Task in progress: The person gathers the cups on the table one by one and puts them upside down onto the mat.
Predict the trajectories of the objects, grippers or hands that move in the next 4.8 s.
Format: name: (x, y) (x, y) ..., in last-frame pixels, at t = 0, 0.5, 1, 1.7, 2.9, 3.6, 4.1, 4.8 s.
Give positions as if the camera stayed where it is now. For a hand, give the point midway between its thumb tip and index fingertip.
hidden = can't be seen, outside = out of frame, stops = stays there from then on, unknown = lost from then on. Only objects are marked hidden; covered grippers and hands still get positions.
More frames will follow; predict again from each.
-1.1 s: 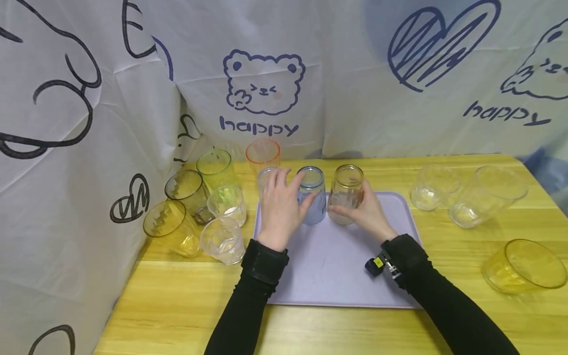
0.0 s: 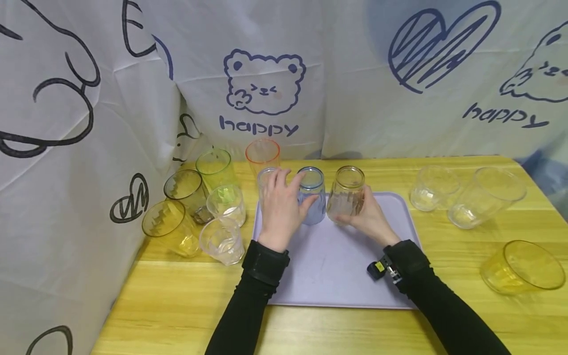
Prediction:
tall clear glass: (485, 198) (485, 198) (485, 198) (485, 198) (484, 199) (475, 202) (466, 208) (465, 208)
left hand: (308, 184) (305, 175) (323, 179) (362, 180) (398, 184) (396, 190) (398, 194) (396, 199)
right hand: (341, 201) (354, 196) (371, 191) (414, 178) (488, 172) (478, 178) (467, 186) (455, 193)

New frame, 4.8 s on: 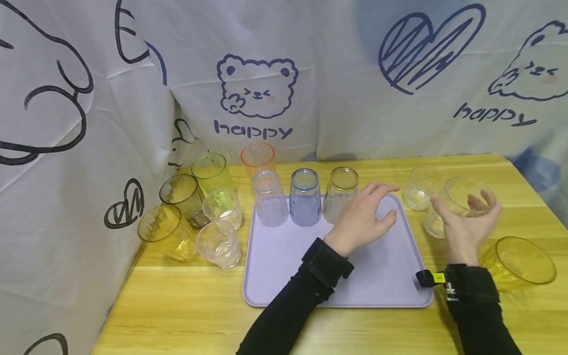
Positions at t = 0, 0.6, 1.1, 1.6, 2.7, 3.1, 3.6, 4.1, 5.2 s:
tall clear glass: (457, 206) (449, 194) (420, 182) (389, 186) (376, 190) (372, 190) (366, 188) (364, 197) (351, 205)
left hand: (389, 199) (373, 197) (351, 187) (345, 187) (357, 195) (355, 194) (350, 191) (344, 193) (348, 197)
right hand: (448, 192) (437, 182) (415, 171) (393, 168) (379, 172) (378, 174) (386, 172) (381, 183) (343, 210)

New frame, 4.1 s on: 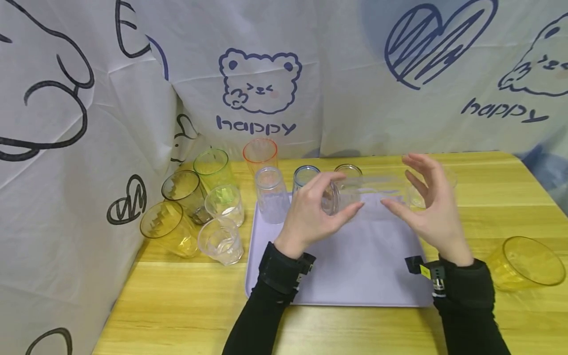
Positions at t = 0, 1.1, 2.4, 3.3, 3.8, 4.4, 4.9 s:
tall clear glass: (368, 195) (354, 204) (402, 183) (386, 195) (382, 196) stops
left hand: (348, 191) (352, 195) (338, 183) (339, 189) (339, 189) (342, 196) (345, 196)
right hand: (386, 181) (347, 208) (385, 181) (375, 190) (372, 194) (375, 199) (375, 198)

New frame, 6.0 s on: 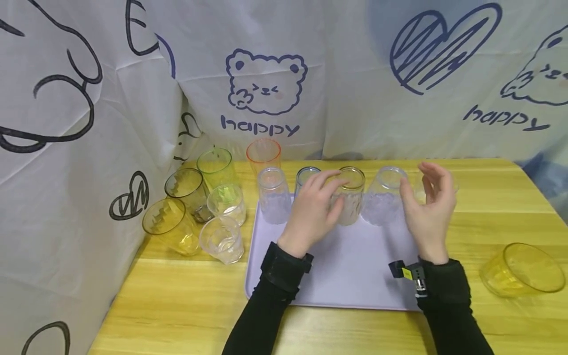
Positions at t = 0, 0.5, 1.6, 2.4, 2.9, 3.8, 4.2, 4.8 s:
amber textured glass: (173, 227) (173, 227) (173, 227) (173, 227) (167, 225) (202, 180) (257, 176) (295, 184)
left hand: (340, 188) (289, 181) (164, 206) (180, 213) (175, 209) (215, 169) (265, 169) (296, 177)
right hand: (402, 172) (348, 183) (249, 203) (237, 209) (248, 210) (284, 204) (307, 197) (328, 190)

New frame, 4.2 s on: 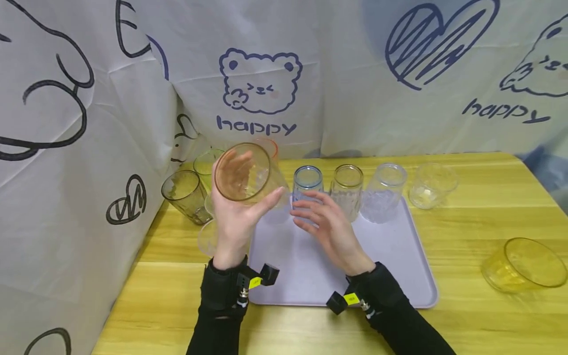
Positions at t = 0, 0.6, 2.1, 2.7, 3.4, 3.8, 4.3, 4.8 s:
amber textured glass: (251, 178) (290, 185) (324, 189) (330, 202) (332, 206) (329, 203) (295, 208) (277, 221)
left hand: (260, 170) (291, 178) (293, 175) (321, 200) (324, 206) (324, 206) (297, 208) (278, 216)
right hand: (304, 197) (326, 189) (344, 179) (333, 191) (327, 196) (329, 191) (331, 189) (309, 204)

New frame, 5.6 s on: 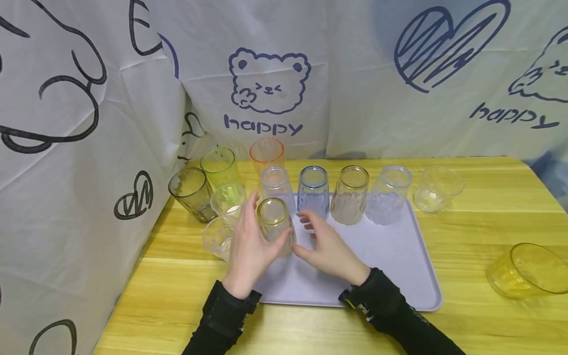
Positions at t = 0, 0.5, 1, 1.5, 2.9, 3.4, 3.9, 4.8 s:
left hand: (272, 209) (273, 205) (273, 205) (275, 204) (274, 193) (223, 176) (179, 172) (192, 182)
right hand: (292, 227) (282, 229) (275, 227) (274, 227) (283, 210) (276, 208) (233, 219) (224, 214)

